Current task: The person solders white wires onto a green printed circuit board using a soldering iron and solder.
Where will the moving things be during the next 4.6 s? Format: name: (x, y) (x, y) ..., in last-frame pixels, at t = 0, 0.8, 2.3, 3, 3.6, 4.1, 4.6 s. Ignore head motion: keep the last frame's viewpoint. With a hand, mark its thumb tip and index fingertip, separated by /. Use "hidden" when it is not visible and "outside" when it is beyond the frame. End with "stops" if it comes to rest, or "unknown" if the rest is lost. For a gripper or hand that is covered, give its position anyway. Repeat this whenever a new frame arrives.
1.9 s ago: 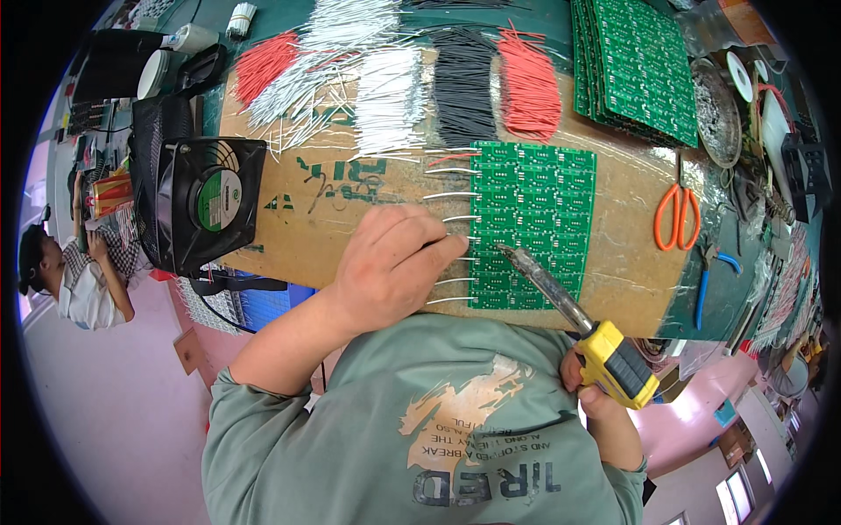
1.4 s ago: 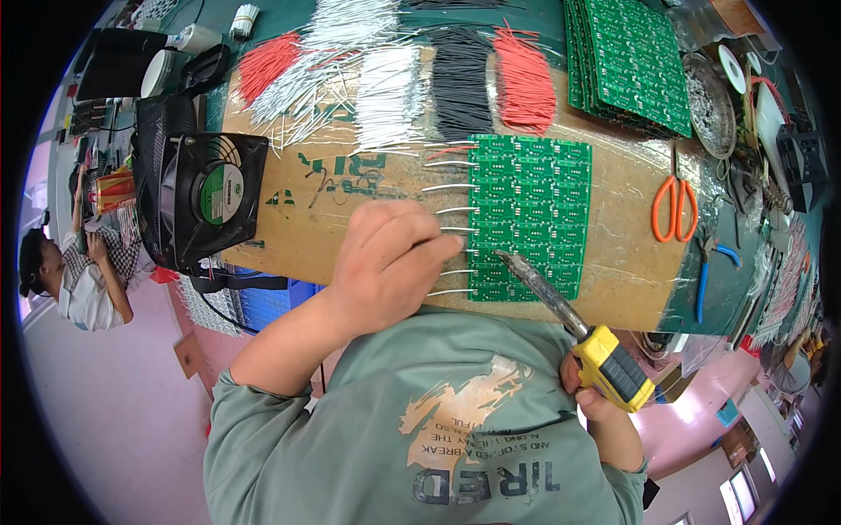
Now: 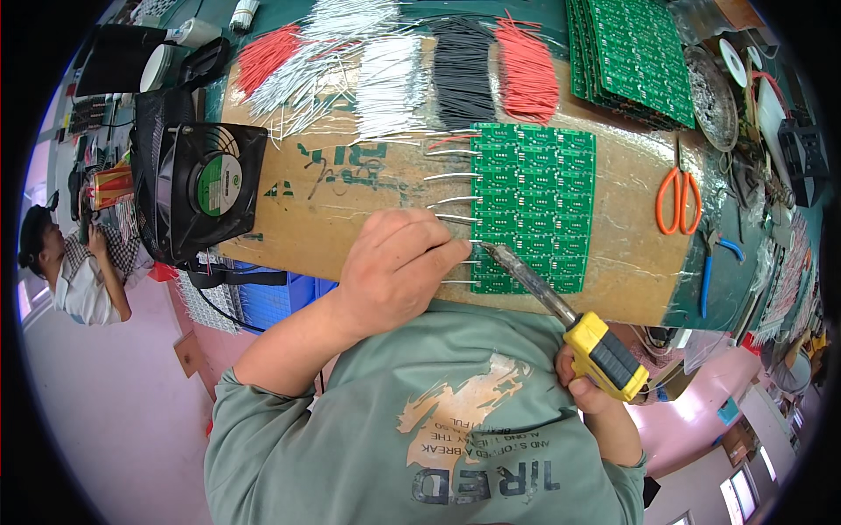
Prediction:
yellow soldering gun: (590, 343) (599, 348) (591, 351) (594, 353) (595, 358) (598, 365) (594, 355)
left hand: (443, 266)/(463, 246) (440, 259)/(463, 246) (444, 277)/(464, 265) (442, 273)/(463, 264) (444, 275)/(463, 264) (442, 284)/(461, 277) (441, 272)/(453, 264)
right hand: (555, 385)/(563, 376) (569, 391)/(569, 377) (556, 394)/(565, 377) (561, 397)/(566, 383) (566, 402)/(568, 389) (564, 406)/(572, 392) (566, 400)/(568, 383)

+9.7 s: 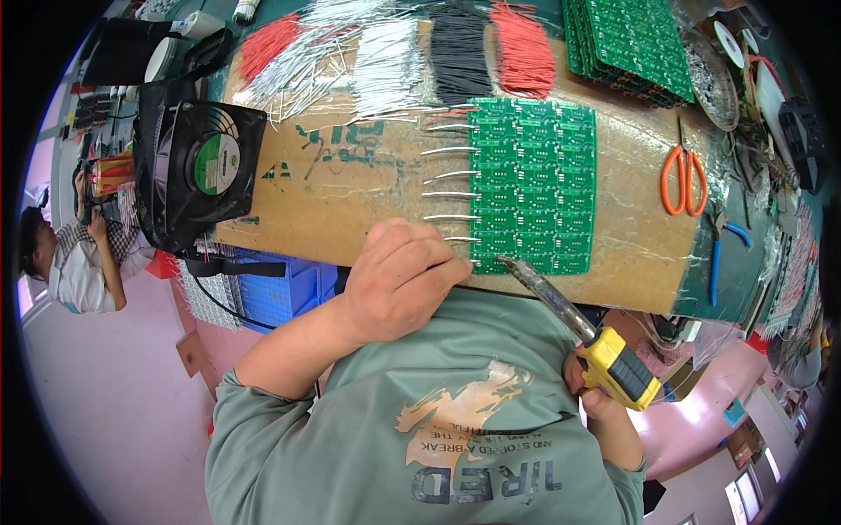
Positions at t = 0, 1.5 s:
yellow soldering gun: (606, 356) (683, 258)
left hand: (446, 281)/(463, 264) (446, 68)/(450, 59)
right hand: (576, 399)/(576, 382) (652, 316)/(637, 244)

